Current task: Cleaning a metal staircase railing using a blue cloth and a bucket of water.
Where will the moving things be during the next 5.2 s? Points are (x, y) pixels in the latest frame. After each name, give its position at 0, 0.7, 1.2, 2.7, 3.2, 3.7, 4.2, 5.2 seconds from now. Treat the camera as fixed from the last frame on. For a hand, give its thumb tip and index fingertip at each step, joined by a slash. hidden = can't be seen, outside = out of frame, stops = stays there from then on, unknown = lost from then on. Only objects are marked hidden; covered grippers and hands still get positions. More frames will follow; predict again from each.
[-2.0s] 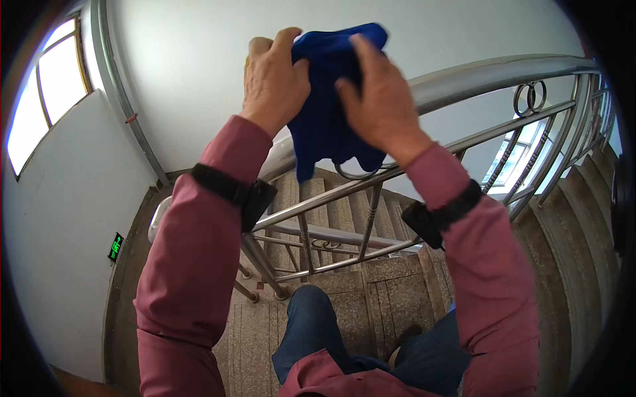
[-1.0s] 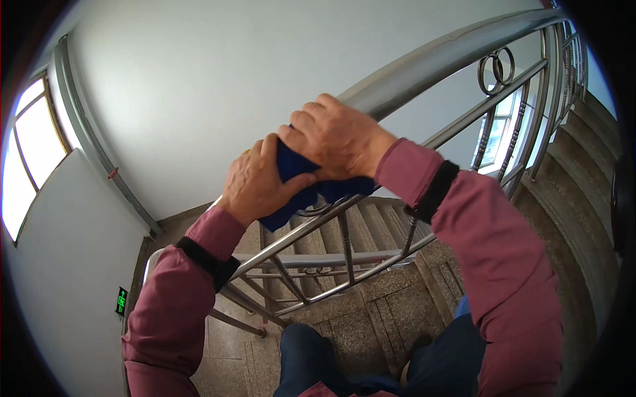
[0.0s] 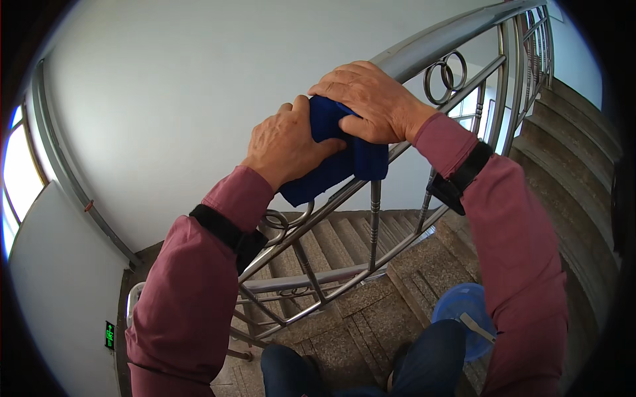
blue cloth: (334, 144) (348, 127) (368, 117) (354, 115) (335, 122) (323, 135) (309, 143) (286, 164)
left hand: (340, 145)/(302, 114) (355, 128)/(321, 101) (378, 106)/(338, 83) (349, 132)/(322, 102) (311, 133)/(309, 104) (298, 148)/(296, 115) (302, 171)/(285, 123) (287, 189)/(261, 144)
right hand: (343, 117)/(319, 91) (339, 96)/(342, 70) (366, 61)/(366, 56) (339, 72)/(354, 73) (341, 98)/(340, 76) (330, 114)/(330, 86) (318, 123)/(317, 94) unknown

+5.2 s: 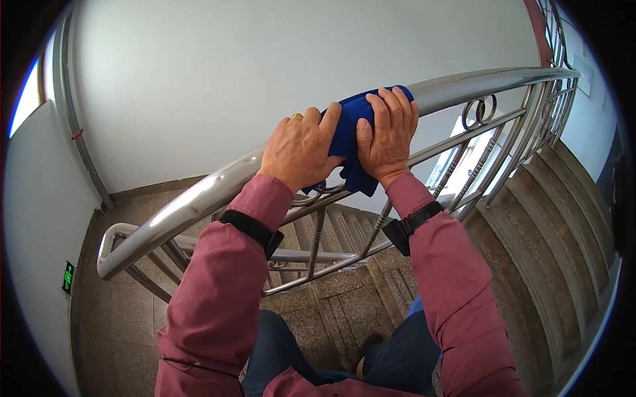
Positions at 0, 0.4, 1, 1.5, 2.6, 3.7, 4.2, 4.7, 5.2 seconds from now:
blue cloth: (349, 134) (342, 136) (330, 141) (304, 155) (275, 170) (257, 179) (233, 181) (229, 191) (247, 190)
left hand: (339, 156)/(335, 109) (332, 159)/(328, 113) (321, 163)/(314, 119) (305, 171)/(289, 130) (278, 186)/(259, 143) (239, 181)/(243, 154) (221, 213)/(218, 169) (212, 215)/(201, 173) (227, 210)/(217, 167)

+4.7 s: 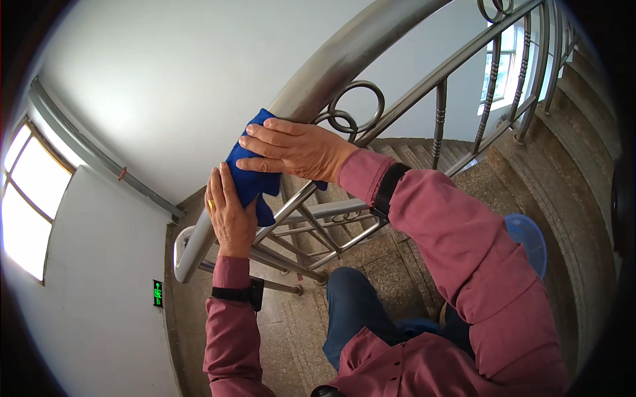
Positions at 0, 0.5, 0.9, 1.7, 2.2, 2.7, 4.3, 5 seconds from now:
blue cloth: (255, 169) (271, 163) (271, 167) (322, 191) (318, 176) (312, 182) (301, 206) (300, 219)
left hand: (252, 196)/(222, 164) (262, 186)/(234, 152) (287, 213)/(274, 180) (325, 185)/(318, 174) (325, 184)/(314, 170) (318, 190)/(312, 184) (309, 209)/(294, 199) (292, 218)/(286, 210)
right hand: (271, 154)/(236, 162) (286, 149)/(253, 149) (318, 183)/(288, 177) (342, 187)/(308, 166) (331, 179)/(312, 161) (321, 181)/(312, 173) (302, 194)/(304, 194) (297, 206)/(298, 205)

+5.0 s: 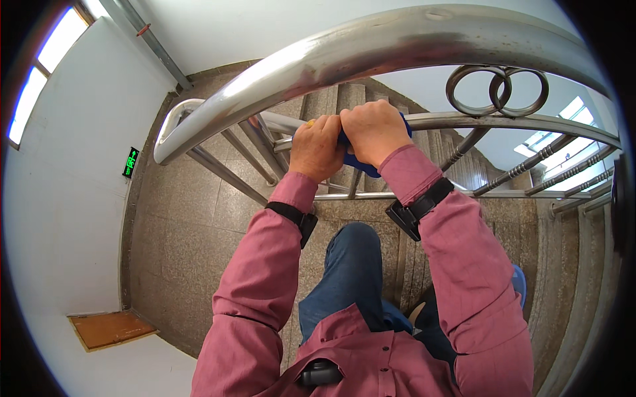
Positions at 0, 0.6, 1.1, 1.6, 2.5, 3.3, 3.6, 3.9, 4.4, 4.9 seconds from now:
blue cloth: (350, 147) (355, 134) (340, 145) (389, 142) (434, 151) (423, 148) (414, 145) (423, 135) (423, 143) (439, 104)
left hand: (341, 141)/(339, 128) (314, 139)/(309, 128) (349, 146)/(338, 113) (403, 134)/(387, 97) (457, 127)/(437, 90) (438, 114)/(414, 99) (430, 107)/(409, 102) (433, 126)/(420, 95) (391, 97)/(428, 100) (455, 110)/(469, 96)
right hand: (356, 131)/(356, 130) (320, 130)/(322, 130) (358, 134)/(357, 126) (467, 209)/(478, 183) (455, 220)/(465, 193) (457, 230)/(466, 203) (457, 231)/(465, 204) (453, 231)/(460, 204) (450, 230)/(457, 207) (449, 235)/(455, 210)

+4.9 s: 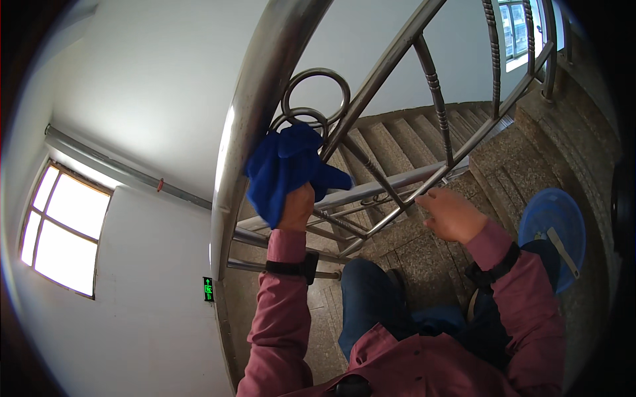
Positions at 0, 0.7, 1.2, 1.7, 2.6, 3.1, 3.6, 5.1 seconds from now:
blue cloth: (286, 169) (329, 191) (306, 174) (313, 168) (311, 171) (309, 174) (317, 171) (325, 154)
left hand: (305, 157)/(303, 141) (285, 176)/(310, 163) (278, 153)/(263, 156) (278, 132)/(279, 139) (282, 132)/(286, 138) (293, 135)/(293, 139) (305, 148)/(287, 136) (344, 152)/(345, 139)
right hand: (429, 225)/(421, 200) (429, 226)/(424, 203) (430, 232)/(424, 207) (432, 232)/(427, 210) (429, 229)/(428, 212) (430, 229)/(430, 213) (432, 229)/(430, 211) (434, 228)/(431, 207)

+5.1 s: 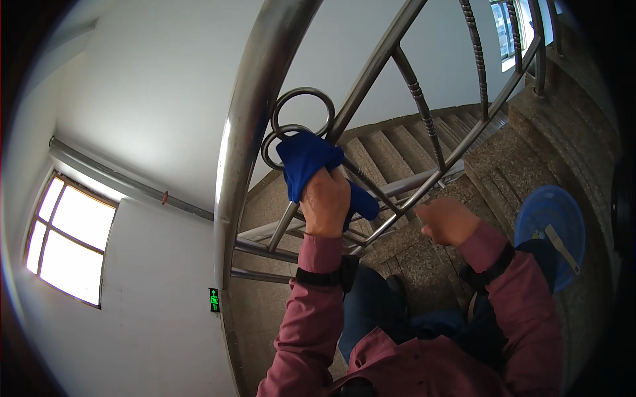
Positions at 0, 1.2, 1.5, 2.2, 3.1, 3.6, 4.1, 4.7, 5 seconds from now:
blue cloth: (314, 167) (279, 178) (275, 207) (316, 111) (310, 117) (316, 91) (328, 115) (330, 143) (351, 105)
left hand: (332, 164)/(332, 152) (260, 183)/(261, 165) (264, 199)/(263, 183) (347, 116)/(331, 94) (316, 133)/(331, 113) (329, 111)/(340, 98) (335, 141)/(346, 113) (338, 162)/(351, 140) (358, 125)/(372, 104)

